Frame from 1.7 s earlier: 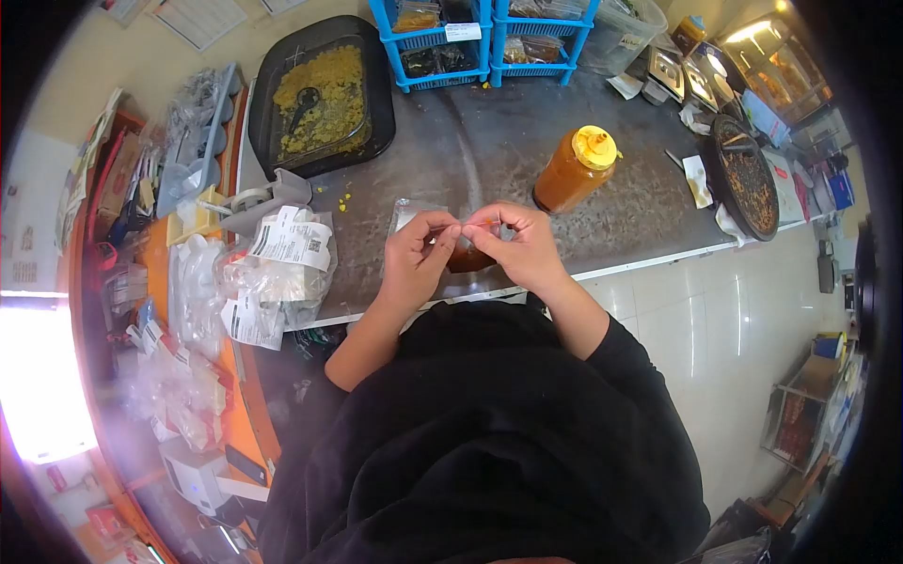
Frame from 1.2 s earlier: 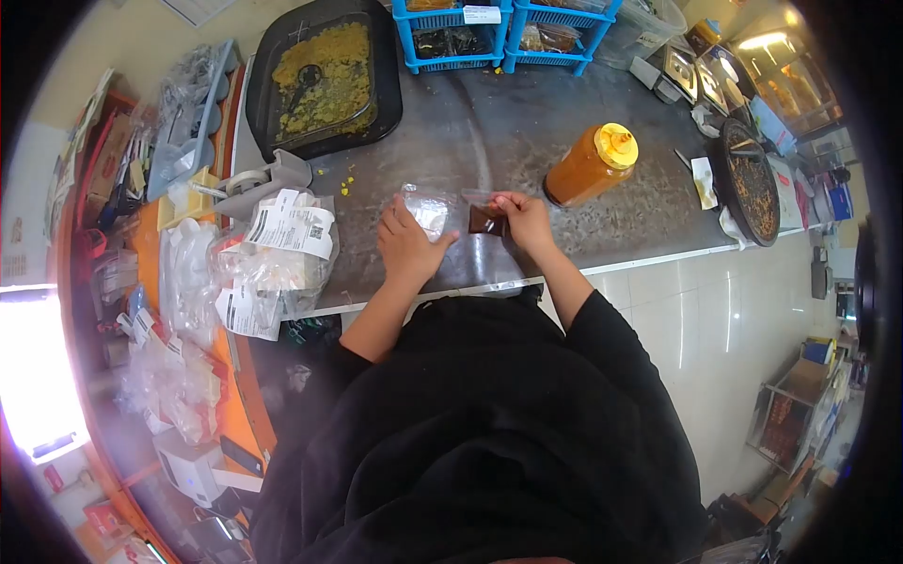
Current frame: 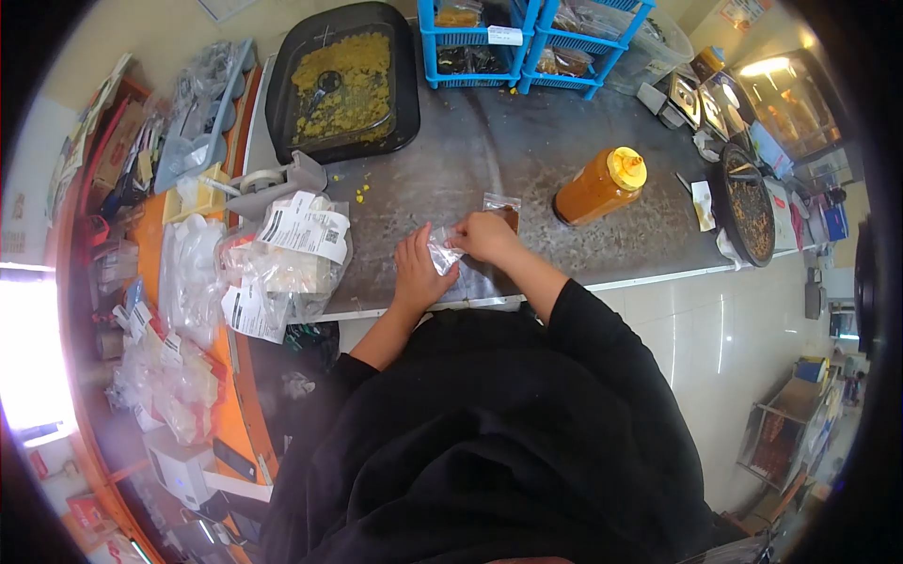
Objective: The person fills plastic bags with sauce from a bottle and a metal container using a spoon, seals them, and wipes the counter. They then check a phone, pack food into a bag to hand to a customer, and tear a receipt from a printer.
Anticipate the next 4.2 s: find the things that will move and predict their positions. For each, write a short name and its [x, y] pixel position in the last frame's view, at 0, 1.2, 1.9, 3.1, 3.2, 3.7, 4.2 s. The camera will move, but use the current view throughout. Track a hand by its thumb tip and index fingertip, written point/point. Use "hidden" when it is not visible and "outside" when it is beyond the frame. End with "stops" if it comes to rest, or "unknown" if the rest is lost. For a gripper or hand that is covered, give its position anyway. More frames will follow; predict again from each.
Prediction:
small zip bag for dark sauce: hidden [498, 248] [547, 257] [532, 226] [529, 220] [555, 220] [546, 244]
yellow-capped squeeze bottle: [598, 186] [598, 186] [598, 186] [607, 167] [639, 148] [690, 83] [716, 112]
left hand: [452, 266]/[429, 224] [480, 247]/[491, 245] [548, 251]/[544, 256] [557, 241]/[554, 209] [562, 240]/[560, 205] [606, 262]/[598, 203] [599, 289]/[619, 229]
right hand: [457, 233]/[462, 234] [513, 222]/[506, 227] [560, 255]/[560, 252] [607, 184]/[644, 147] [650, 159]/[673, 122] [733, 29]/[721, 50] unknown

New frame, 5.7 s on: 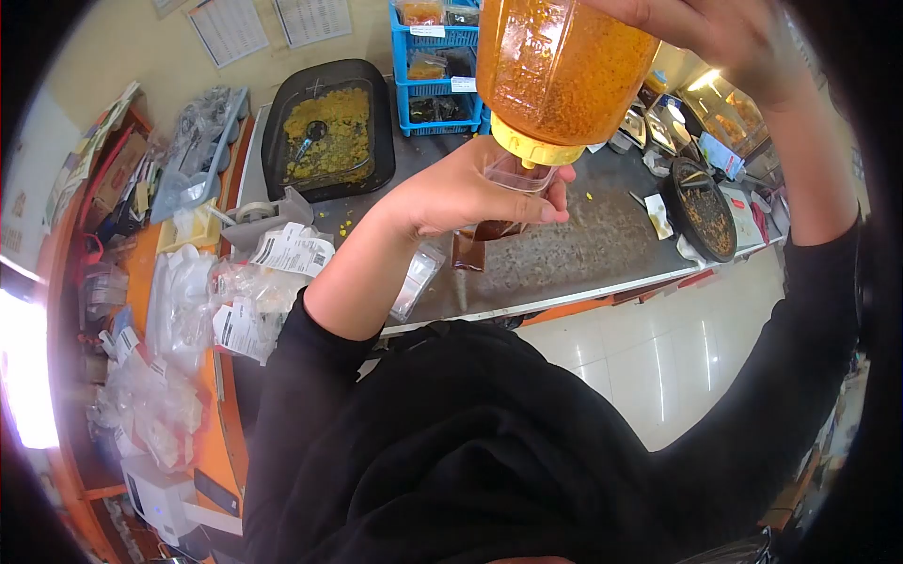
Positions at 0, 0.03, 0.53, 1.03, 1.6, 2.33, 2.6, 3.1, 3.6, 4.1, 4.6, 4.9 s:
small zip bag for dark sauce: [508, 197] [509, 198] [516, 190] [523, 188] [525, 183] [530, 197] [532, 203] [530, 203] [539, 190] [581, 145] [575, 141] [578, 158]
yellow-capped squeeze bottle: [564, 59] [565, 60] [586, 62] [596, 64] [609, 70] [615, 73] [619, 74] [610, 69] [625, 65] [662, 84] [618, 138] [587, 185]
left hand: [554, 219]/[570, 177] [555, 218]/[571, 176] [560, 206]/[569, 169] [560, 201]/[567, 168] [565, 191]/[564, 166] unknown
right hand: outside outside outside outside [646, 27]/[628, 15] unknown

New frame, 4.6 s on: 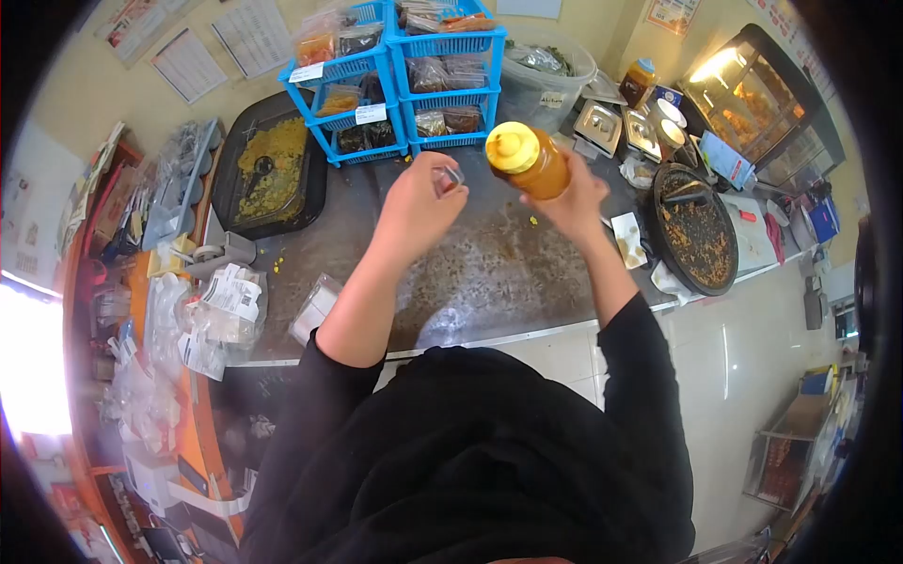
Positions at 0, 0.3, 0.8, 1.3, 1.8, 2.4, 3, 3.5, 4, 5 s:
small zip bag for dark sauce: [447, 180] [431, 209] [435, 238] [434, 239] [428, 206] [455, 130] [462, 121] stops
yellow-capped squeeze bottle: [531, 161] [507, 216] [500, 232] [500, 232] [500, 232] [500, 232] [500, 232] [535, 189] [669, 74] [643, 94]
left hand: [460, 193]/[448, 169] [447, 192]/[443, 160] [440, 211]/[472, 175] [397, 212]/[403, 206] [390, 178]/[399, 177] [331, 254]/[345, 253] [370, 272]/[378, 267] [426, 247]/[415, 227] [392, 249]/[375, 240] [400, 283]/[368, 264]
right hand: [531, 194]/[554, 150] [489, 242]/[512, 203] [503, 220]/[527, 185] [441, 219]/[443, 205] [443, 177]/[439, 174] [465, 111]/[462, 115] [487, 116]/[484, 104] [541, 204]/[547, 151] [660, 62]/[692, 69] [616, 103]/[610, 100]

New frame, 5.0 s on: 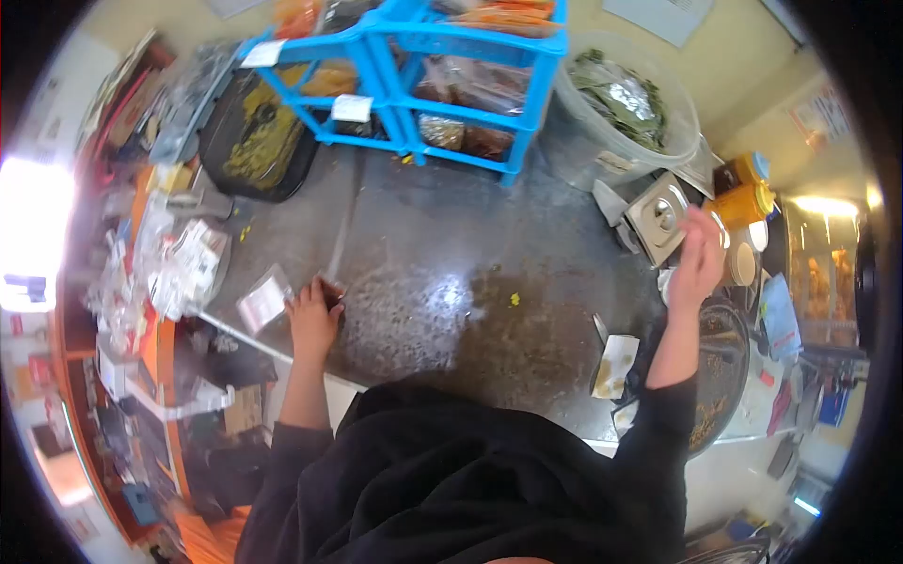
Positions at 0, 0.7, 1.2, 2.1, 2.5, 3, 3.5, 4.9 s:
small zip bag for dark sauce: [332, 295] [337, 302] [326, 267] [443, 137] [483, 142] stops
steel container lid: [660, 216] [660, 216] [660, 216] [660, 216] [660, 216] [660, 216] [664, 210] [708, 244]
steel sauce container: [641, 230] [641, 230] [641, 230] [641, 230] [641, 230] [641, 230] [641, 230] [656, 218]
left hand: [340, 309]/[313, 279] [332, 295]/[325, 286] [303, 265]/[304, 254] [235, 238]/[243, 230] [235, 242]/[242, 234] [240, 245]/[246, 236] [265, 273]/[273, 265] [624, 216]/[621, 220]
right hand: [694, 229]/[689, 216] [366, 319]/[372, 315] [339, 269]/[346, 265] [451, 127]/[460, 123] [490, 134]/[500, 135] [373, 178]/[375, 185] [671, 219]/[676, 227] [716, 240]/[719, 244]

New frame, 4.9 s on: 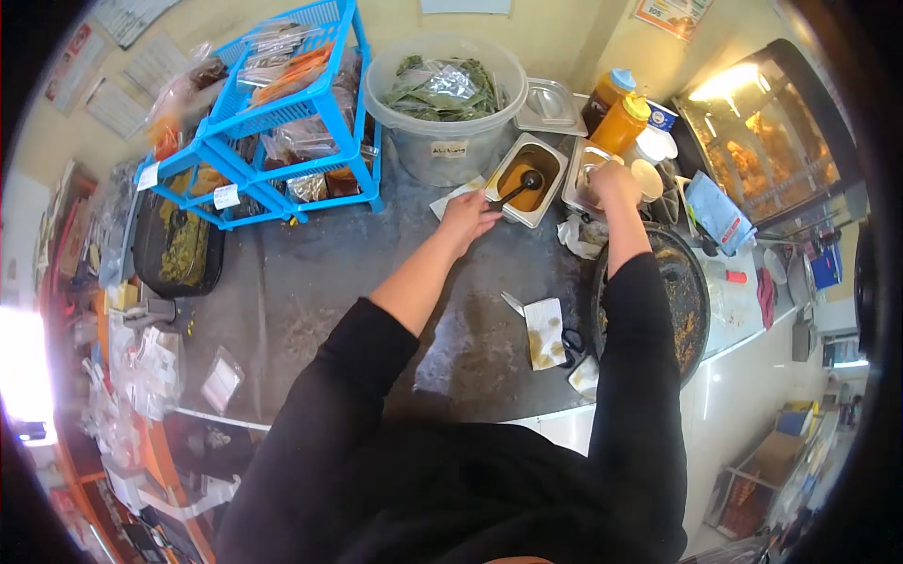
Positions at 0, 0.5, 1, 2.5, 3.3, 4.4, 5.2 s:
pack of clear zip bags: [222, 379] [222, 379] [218, 383] [214, 401] [211, 390] [224, 363] [222, 373]
steel sauce container: [526, 179] [450, 240] [305, 328] [283, 337] stops
left hand: [483, 191]/[488, 196] [404, 266]/[406, 265] [246, 392]/[213, 359] [209, 413]/[177, 391] [204, 408]/[167, 381] [219, 386]/[196, 359] [204, 397]/[209, 398]
right hand: [596, 170]/[605, 173] [507, 282]/[502, 288] [334, 350]/[339, 330] [190, 408]/[187, 399] [186, 393]/[186, 389] [246, 363]/[245, 357] [203, 385]/[207, 381]

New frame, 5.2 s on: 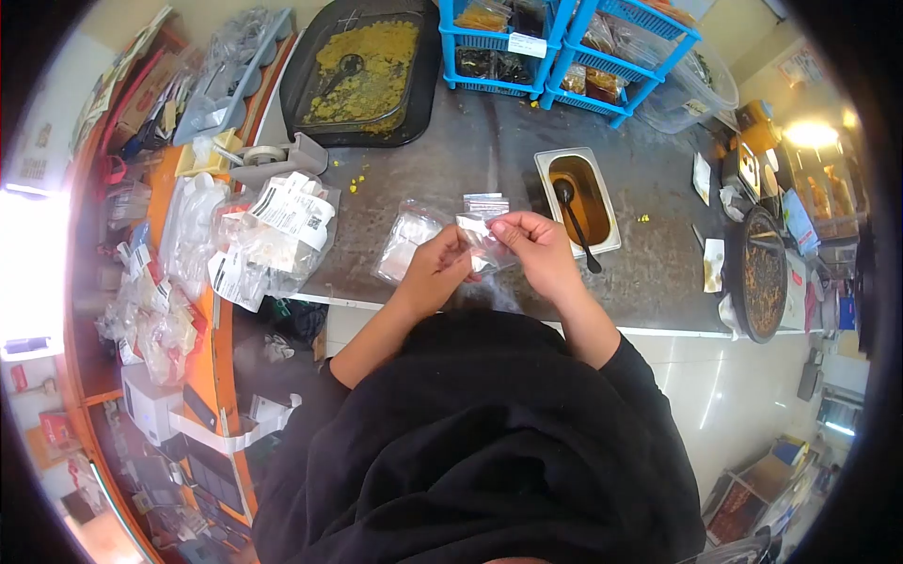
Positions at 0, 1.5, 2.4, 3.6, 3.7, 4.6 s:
black plastic spoon: [576, 223] [576, 223] [611, 226] [661, 204] [673, 198] hidden
small zip bag for orange sauce: [481, 243] [563, 232] [543, 210] [603, 198] [604, 200] [565, 207]
left hand: [473, 248]/[478, 252] [574, 242]/[566, 203] [574, 229]/[532, 179] [627, 216]/[596, 163] [627, 215]/[596, 162] [578, 207]/[552, 172]
right hand: [496, 226]/[489, 226] [614, 252]/[605, 242] [651, 208]/[645, 209] [734, 242]/[736, 232] [735, 215]/[732, 206] [565, 226]/[571, 213]

